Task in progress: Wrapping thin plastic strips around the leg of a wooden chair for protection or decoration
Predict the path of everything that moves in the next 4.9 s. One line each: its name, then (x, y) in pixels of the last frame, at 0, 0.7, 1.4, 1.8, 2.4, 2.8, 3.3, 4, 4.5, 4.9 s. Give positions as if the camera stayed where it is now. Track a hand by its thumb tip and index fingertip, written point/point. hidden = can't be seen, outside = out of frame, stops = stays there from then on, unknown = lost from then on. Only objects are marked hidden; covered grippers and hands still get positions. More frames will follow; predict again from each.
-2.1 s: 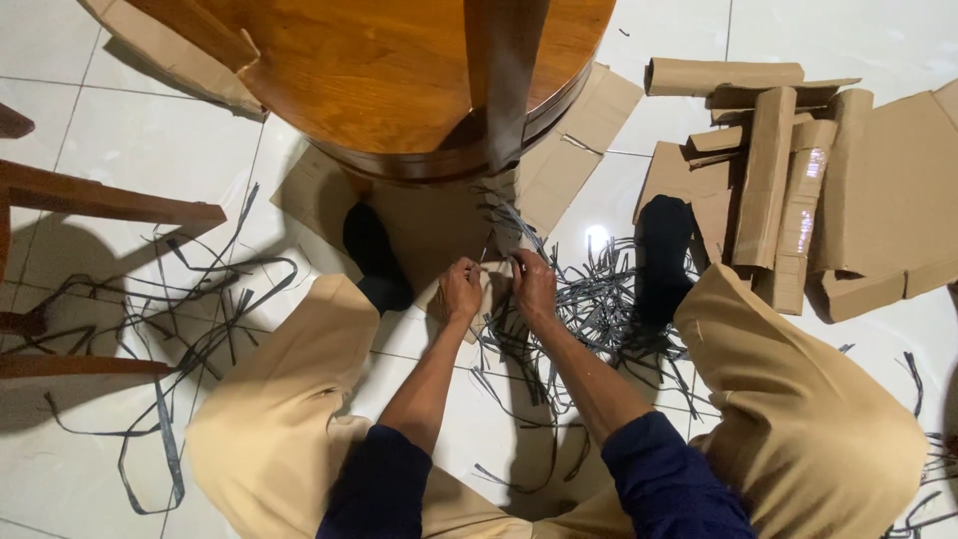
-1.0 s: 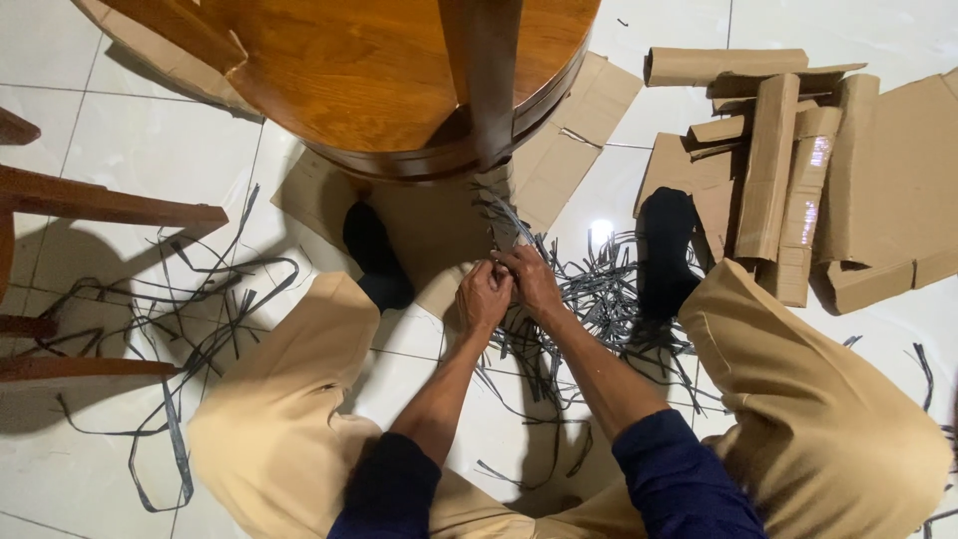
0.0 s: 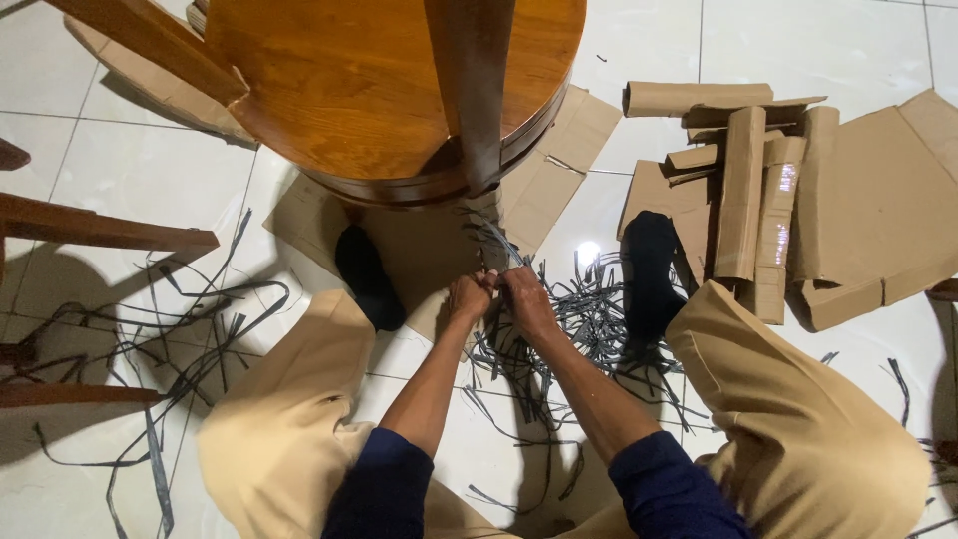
thin dark plastic strip: (494, 280) (496, 279) (506, 269) (516, 262) (500, 270) (506, 264) (505, 273) (505, 279) (506, 277) (506, 269)
left hand: (492, 278)/(489, 293) (478, 280)/(484, 278) (458, 277)/(464, 270) (480, 275)/(488, 278) (495, 272)/(494, 276) (498, 270)/(495, 273) (493, 263)/(491, 262) (497, 267)/(495, 266) stops
right hand: (502, 287)/(500, 285) (503, 273)/(506, 275) (536, 242)/(536, 246) (535, 238)/(536, 243) (513, 268)/(510, 252) (517, 248)/(519, 256) (512, 260)/(505, 267) stops

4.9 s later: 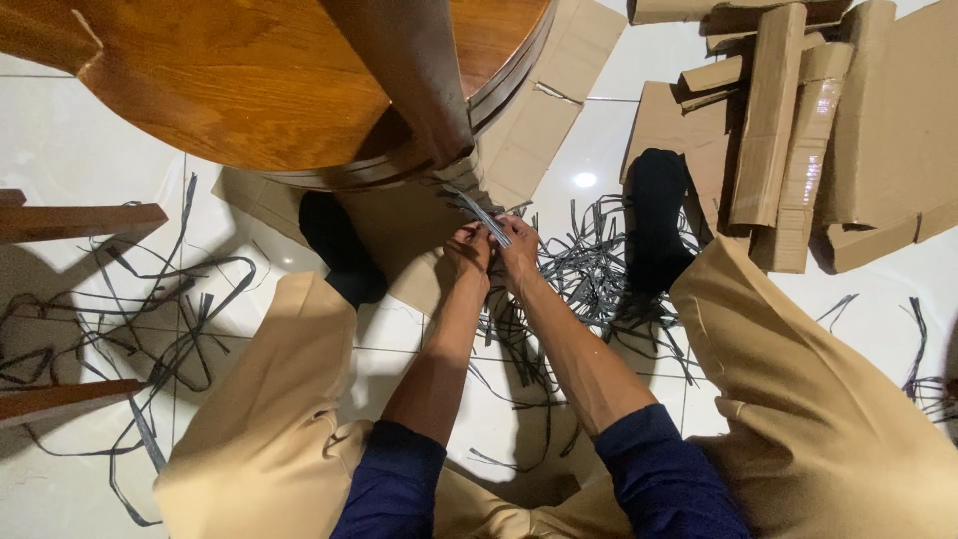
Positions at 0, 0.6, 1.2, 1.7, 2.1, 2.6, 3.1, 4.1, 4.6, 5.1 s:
wooden chair with round seat: (311, 67) (311, 67) (311, 67) (311, 67) (311, 67) (311, 67) (331, 67) outside (346, 26) (361, 27)
thin dark plastic strip: (497, 225) (493, 222) (498, 220) (496, 247) (478, 250) stops
left hand: (487, 225)/(483, 224) (482, 234)/(476, 233) (475, 236)/(473, 241) (427, 249)/(424, 253) (362, 215)/(377, 221) (169, 190)/(187, 170) (197, 142)/(178, 130) (237, 164)/(206, 151) (243, 156)/(214, 126) (198, 138)/(204, 128)
right hand: (498, 222)/(491, 224) (493, 219)/(488, 222) (511, 203)/(509, 208) (555, 227)/(545, 226) (612, 128)/(598, 123) (658, 89)/(644, 86) (625, 125)/(616, 123) outside/(513, 59) outside/(546, 72) (508, 44)/(514, 102)

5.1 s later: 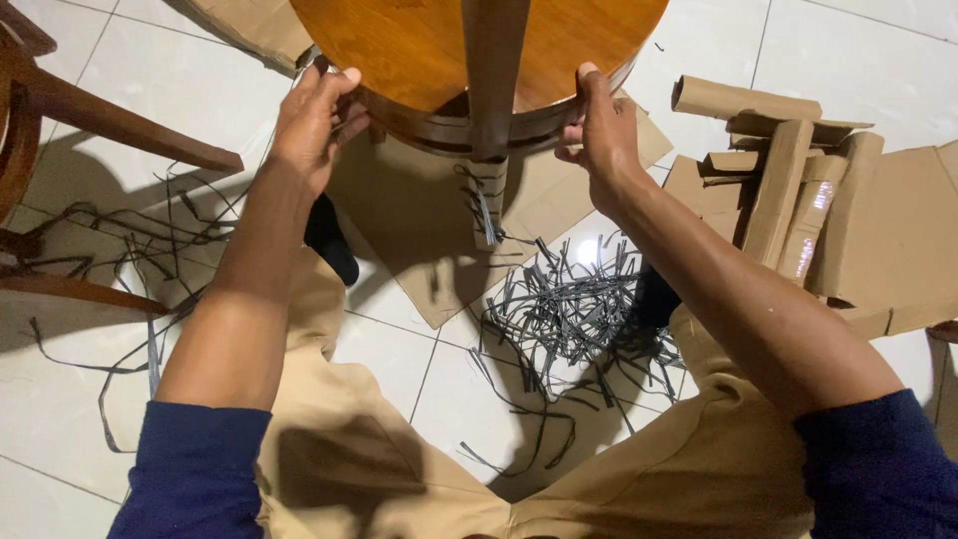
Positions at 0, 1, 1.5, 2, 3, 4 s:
wooden chair with round seat: (479, 45) (490, 15) (482, 12) (477, 45) (495, 47) (495, 47)
left hand: (354, 81)/(353, 78) (330, 27)/(342, 41) (344, 0)/(352, 21) (352, 7)/(361, 26) (409, 295)/(393, 283) (435, 313)/(421, 298)
right hand: (588, 72)/(581, 112) outside/(627, 13) outside/(638, 7) (675, 17)/(658, 43) (601, 248)/(611, 242) (496, 292)/(503, 295)

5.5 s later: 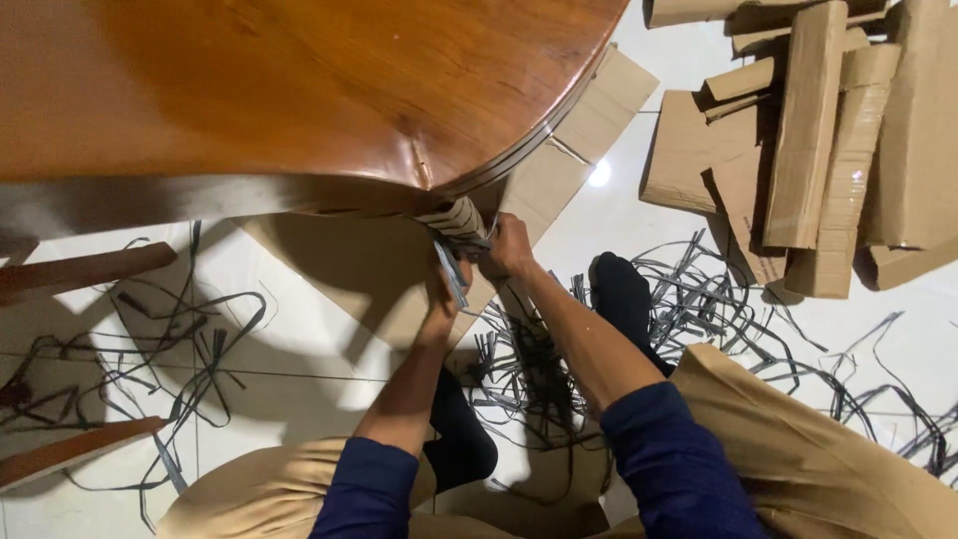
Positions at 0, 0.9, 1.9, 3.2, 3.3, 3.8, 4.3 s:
thin dark plastic strip: (482, 247) (481, 234) (472, 275) (464, 268) (462, 268) (467, 262) (472, 255)
left hand: (449, 284)/(455, 284) (456, 230)/(451, 227) (451, 296)/(463, 290) (455, 276)/(455, 270) (457, 280)/(460, 263) (456, 268)/(456, 279) (442, 258)/(447, 255)
right hand: (489, 230)/(483, 230) (490, 218)/(485, 222) (480, 279)/(483, 270) (471, 286)/(473, 276) (470, 289)/(471, 279) (477, 276)/(476, 269) (488, 253)/(484, 255)

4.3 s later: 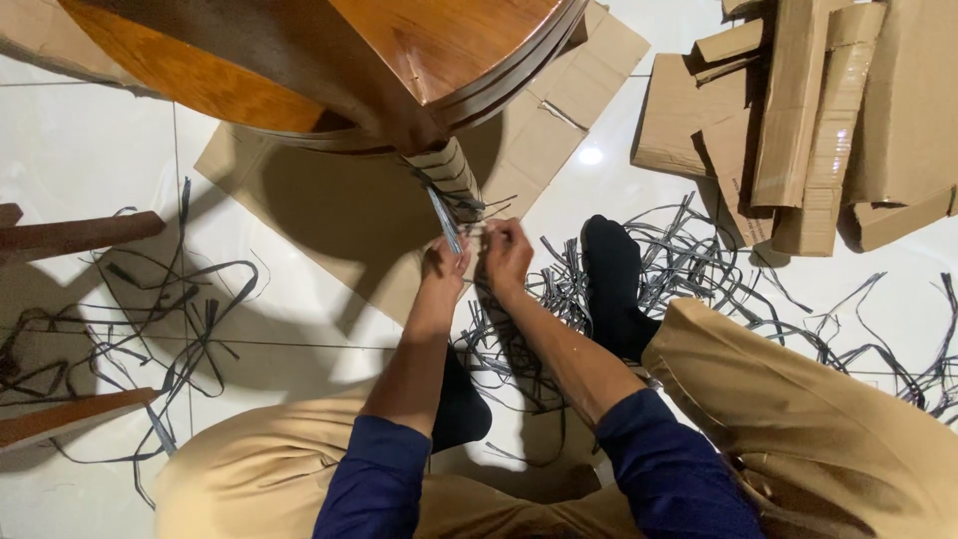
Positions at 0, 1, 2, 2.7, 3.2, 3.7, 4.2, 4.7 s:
left hand: (448, 234)/(453, 232) (469, 233)/(460, 246) (473, 240)/(472, 241) (469, 245)/(465, 245) (476, 250)/(475, 250) (467, 252)/(464, 258) (476, 251)/(463, 256) (457, 253)/(456, 263)
right hand: (494, 225)/(490, 226) (507, 216)/(508, 218) (483, 230)/(486, 236) (477, 247)/(480, 249) (485, 244)/(483, 244) stops

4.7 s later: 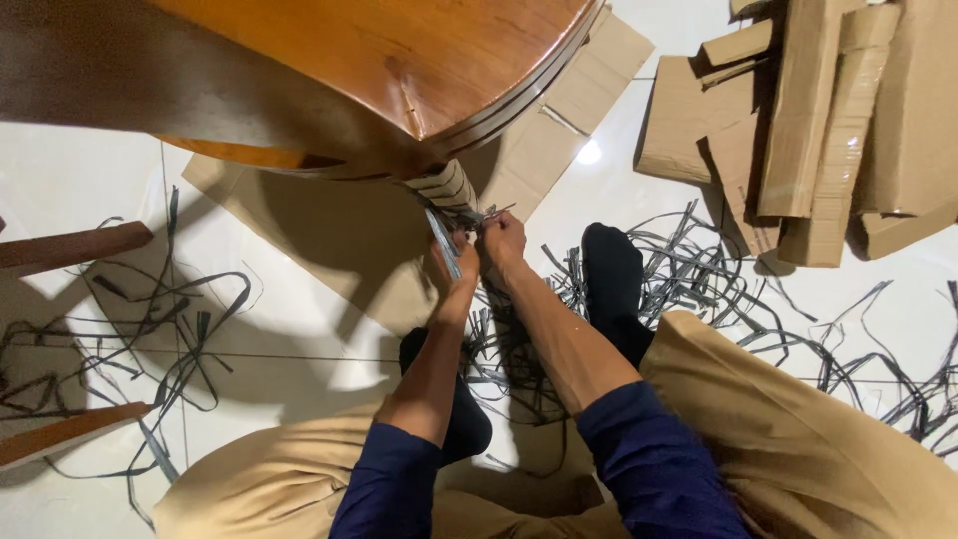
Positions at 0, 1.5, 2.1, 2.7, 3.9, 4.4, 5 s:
wooden chair with round seat: (356, 78) outside outside outside (263, 33) (275, 40) (303, 23)
left hand: (458, 233)/(457, 243) outside (406, 70)/(342, 40) (416, 71)/(376, 52) (266, 194)/(238, 155) outside outside
right hand: (492, 223)/(483, 223) outside outside outside (434, 172)/(464, 184) outside outside

